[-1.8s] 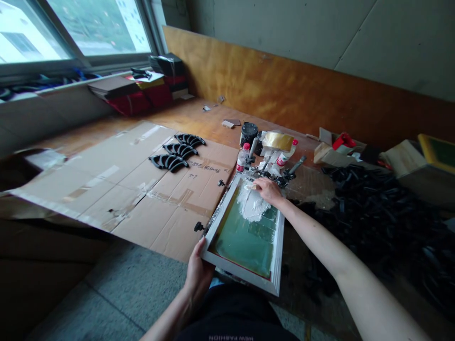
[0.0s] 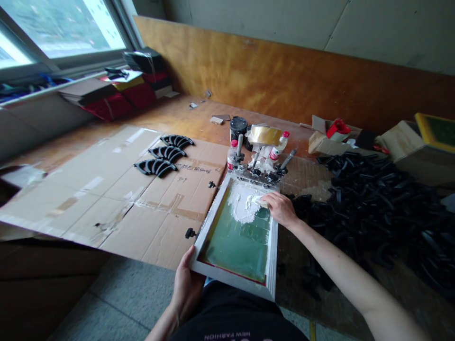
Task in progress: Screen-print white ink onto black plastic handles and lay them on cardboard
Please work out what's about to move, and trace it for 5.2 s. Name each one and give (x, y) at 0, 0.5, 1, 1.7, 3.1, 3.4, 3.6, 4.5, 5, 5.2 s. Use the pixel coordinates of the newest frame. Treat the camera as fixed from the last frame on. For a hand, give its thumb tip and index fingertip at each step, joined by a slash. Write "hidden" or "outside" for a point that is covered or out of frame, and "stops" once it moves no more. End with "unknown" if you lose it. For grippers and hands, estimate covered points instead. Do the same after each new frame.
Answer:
small wooden squeegee: (262, 201) (265, 196) (259, 212) (252, 216) (257, 199) (255, 195) (250, 201) (250, 204) (269, 197) (261, 195)
right hand: (268, 202)/(262, 204) (270, 196)/(262, 198) (266, 209)/(260, 212) (257, 221)/(254, 224) (261, 200)/(255, 203) (259, 199)/(255, 202) (256, 201)/(253, 204) (254, 204)/(251, 207) (273, 199)/(266, 198) (268, 197)/(259, 196)

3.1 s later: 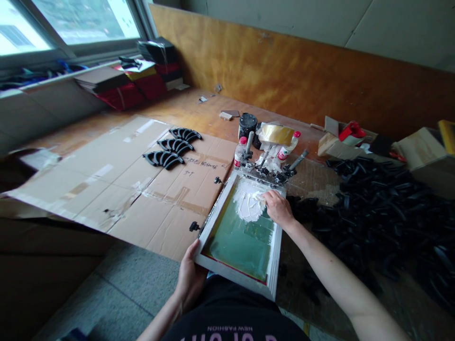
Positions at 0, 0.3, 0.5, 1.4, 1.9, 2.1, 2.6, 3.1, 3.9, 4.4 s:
small wooden squeegee: (263, 198) (261, 195) (255, 199) (256, 202) (275, 197) (268, 194) (273, 207) (263, 195) (254, 191) (257, 194)
right hand: (267, 200)/(261, 202) (265, 199)/(261, 201) (263, 200)/(259, 203) (260, 203)/(257, 206) (280, 200)/(272, 198) (274, 197)/(265, 196) (280, 209)/(270, 208) (269, 199)/(263, 199) (259, 193)/(255, 192) (263, 199)/(259, 199)

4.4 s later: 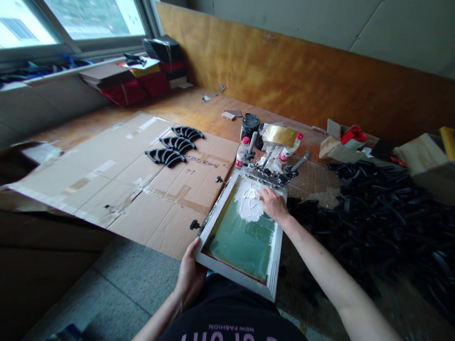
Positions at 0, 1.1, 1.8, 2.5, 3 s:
small wooden squeegee: (259, 195) (255, 188) (267, 196) (254, 187) (264, 194)
right hand: (265, 200)/(260, 200) (259, 190)/(256, 190) (271, 200)/(267, 200) (257, 190)/(254, 189) (268, 198)/(264, 197)

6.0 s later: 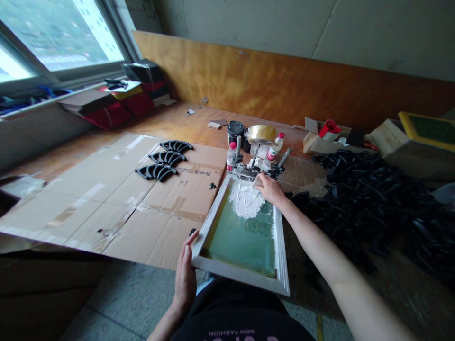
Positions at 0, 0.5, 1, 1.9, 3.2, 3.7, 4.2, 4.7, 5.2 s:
metal printing frame with green screen: hidden (249, 192) (247, 205) (243, 226) (266, 185) (266, 185) (266, 185) (266, 185) (249, 225)
small wooden squeegee: (257, 181) (265, 172) (265, 172) (246, 216) (263, 170) stops
curved black plastic handle: hidden (260, 215) hidden hidden (249, 207) (222, 216) (179, 230) stops
curved black plastic handle: hidden hidden hidden hidden hidden hidden (287, 217) (246, 209) hidden
right hand: (257, 187)/(257, 178) (301, 211)/(296, 209) unknown

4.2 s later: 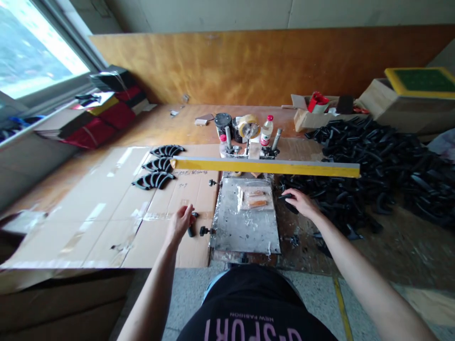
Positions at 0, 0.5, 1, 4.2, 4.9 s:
metal printing frame with green screen: (259, 167) (259, 167) (248, 209) (247, 213) (243, 215)
small wooden squeegee: (255, 151) (255, 151) (255, 151) (255, 151) (247, 200)
curved black plastic handle: (288, 196) (245, 198) hidden hidden (176, 227)
left hand: (190, 207)/(191, 216) (204, 178)/(206, 180) (202, 197)/(211, 198) (203, 195)/(213, 194) (219, 218)/(217, 211)
right hand: (294, 202)/(287, 197) (248, 191)/(243, 185) (281, 181)/(278, 175) unknown

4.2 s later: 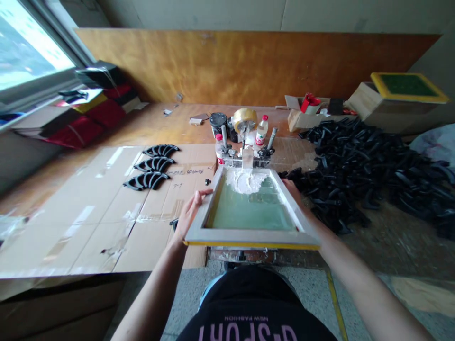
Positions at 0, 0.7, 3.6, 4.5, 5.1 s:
small wooden squeegee: (247, 158) (247, 197) (250, 159) (248, 188) (250, 161)
left hand: (201, 193)/(211, 192) (217, 216)/(215, 209) (203, 193)/(212, 195) (217, 213)/(216, 208) (202, 197)/(211, 196)

